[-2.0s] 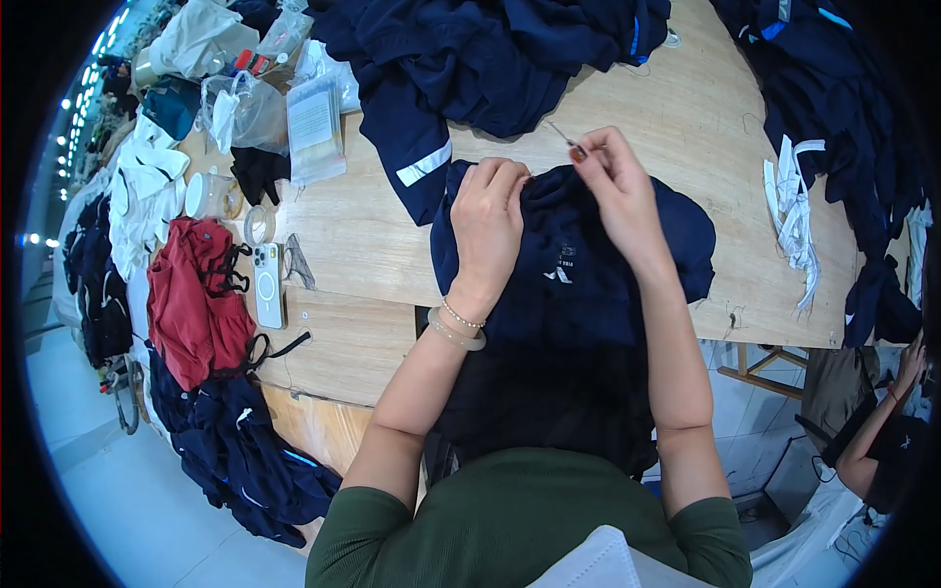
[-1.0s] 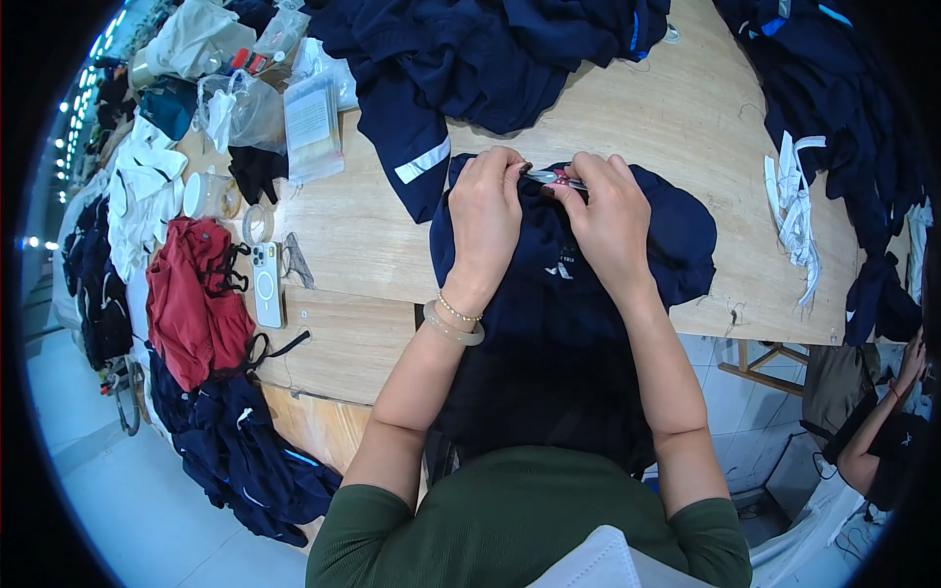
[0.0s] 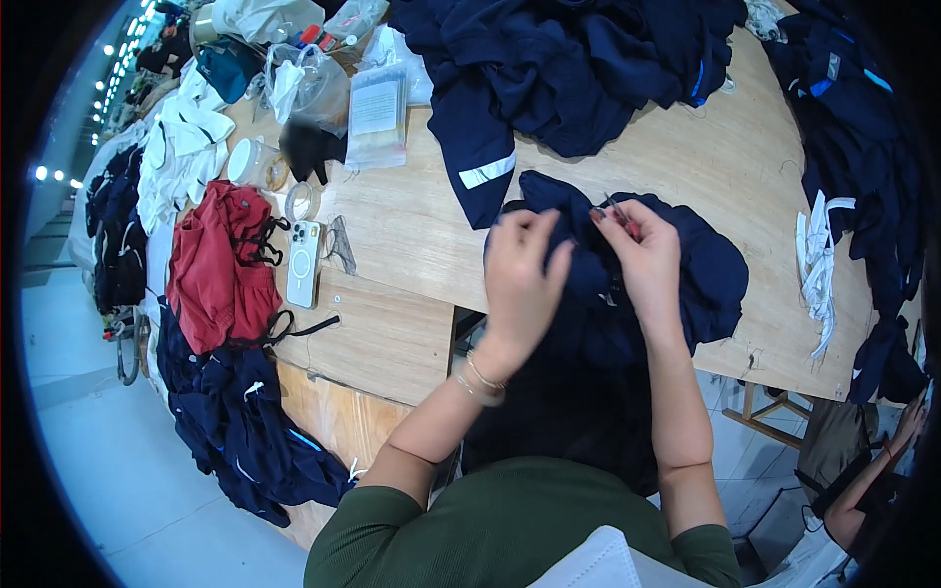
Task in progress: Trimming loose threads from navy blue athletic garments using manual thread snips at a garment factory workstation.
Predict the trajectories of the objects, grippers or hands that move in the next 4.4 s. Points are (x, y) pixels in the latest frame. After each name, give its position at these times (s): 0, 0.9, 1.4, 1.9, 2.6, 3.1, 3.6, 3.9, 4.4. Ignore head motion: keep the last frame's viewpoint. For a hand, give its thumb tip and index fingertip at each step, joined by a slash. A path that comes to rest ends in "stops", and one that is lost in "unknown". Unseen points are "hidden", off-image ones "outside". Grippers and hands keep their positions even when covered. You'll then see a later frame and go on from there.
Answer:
navy athletic garment with white logo: (603, 272) (616, 279) (615, 287) (606, 274) (600, 287) (601, 284) (588, 272) stops
red-handled thread snips: (620, 215) (678, 188) (763, 311) (741, 270) (735, 253) (776, 276) (751, 315) (722, 321) (798, 301)
left hand: (563, 246)/(553, 214) (521, 202)/(533, 199) (497, 200)/(515, 198) (477, 193)/(493, 187) (478, 198)/(505, 192) (444, 207)/(471, 198) (447, 209)/(476, 199) stops
right hand: (597, 217)/(602, 222) (642, 192)/(628, 193) (744, 303)/(731, 300) (719, 273)/(713, 284) (710, 292)/(710, 249) (744, 273)/(752, 264) (724, 287)/(746, 260) (703, 293)/(724, 266) (804, 300)/(817, 291)

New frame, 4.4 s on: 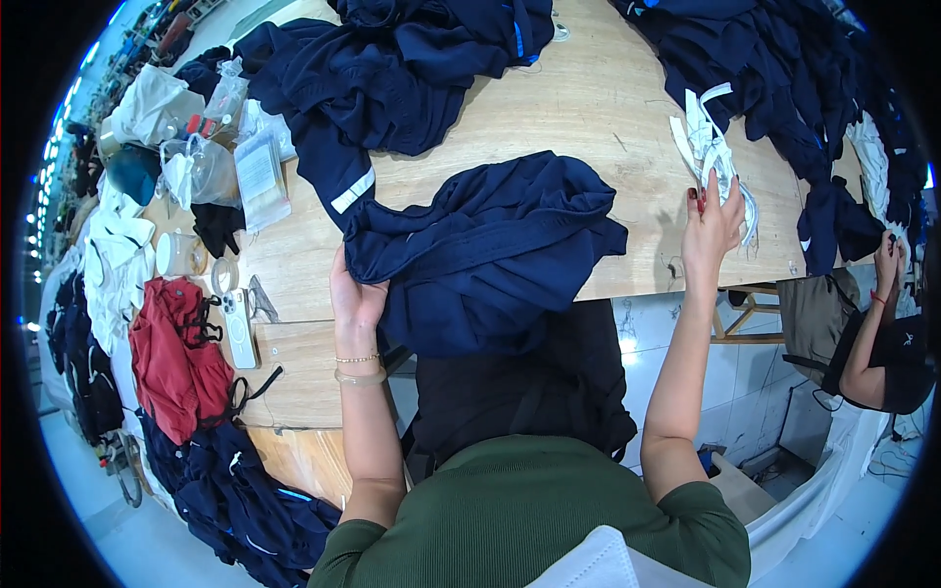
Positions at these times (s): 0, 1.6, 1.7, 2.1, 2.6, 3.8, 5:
navy athletic garment with white logo: (485, 250) (484, 264) (483, 263) (482, 266) (489, 266) (512, 264) (516, 271)
red-handled thread snips: (701, 197) (649, 215) (649, 212) (501, 249) (749, 213) (640, 193) (549, 224)
left hand: (342, 243)/(364, 226) (337, 257)/(355, 254) (339, 256)/(357, 253) (343, 259)/(363, 255) (483, 246)/(481, 230) (507, 243)/(507, 230) (506, 241)/(506, 234)
right hand: (707, 194)/(718, 180) (620, 227)/(619, 223) (624, 219)/(624, 213) (517, 245)/(521, 229) (725, 198)/(714, 200) (629, 200)/(630, 189) (557, 229)/(557, 218)

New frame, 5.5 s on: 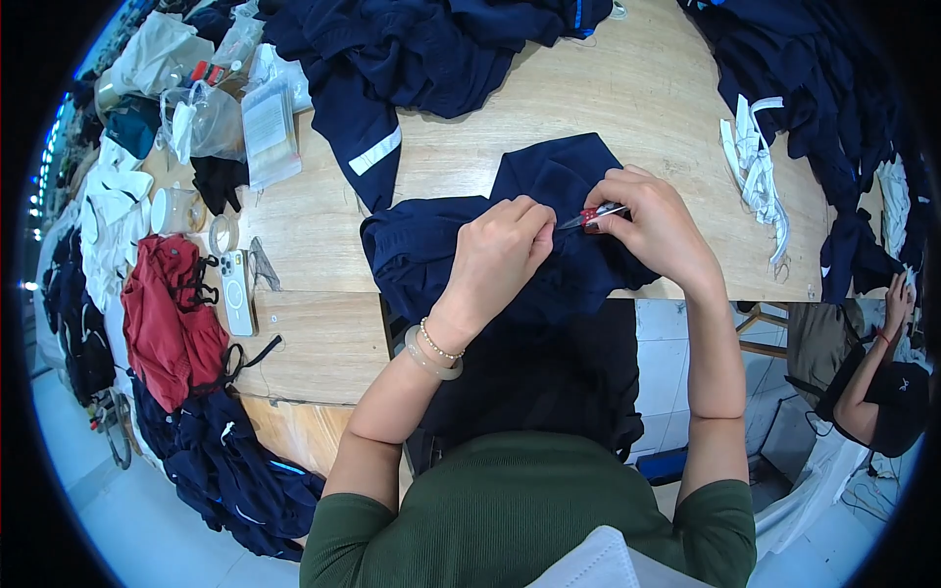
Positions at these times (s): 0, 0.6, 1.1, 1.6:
navy athletic garment with white logo: (547, 257) (519, 243) (524, 243) (513, 222)
red-handled thread snips: (590, 216) (740, 204) (675, 222) (753, 167)
left hand: (545, 225)/(547, 218) (267, 224)/(262, 213) (395, 255)/(389, 239) (309, 183)/(295, 164)
right hand: (599, 224)/(600, 209) (710, 210)/(710, 204) (653, 247)/(651, 233) (740, 172)/(754, 170)

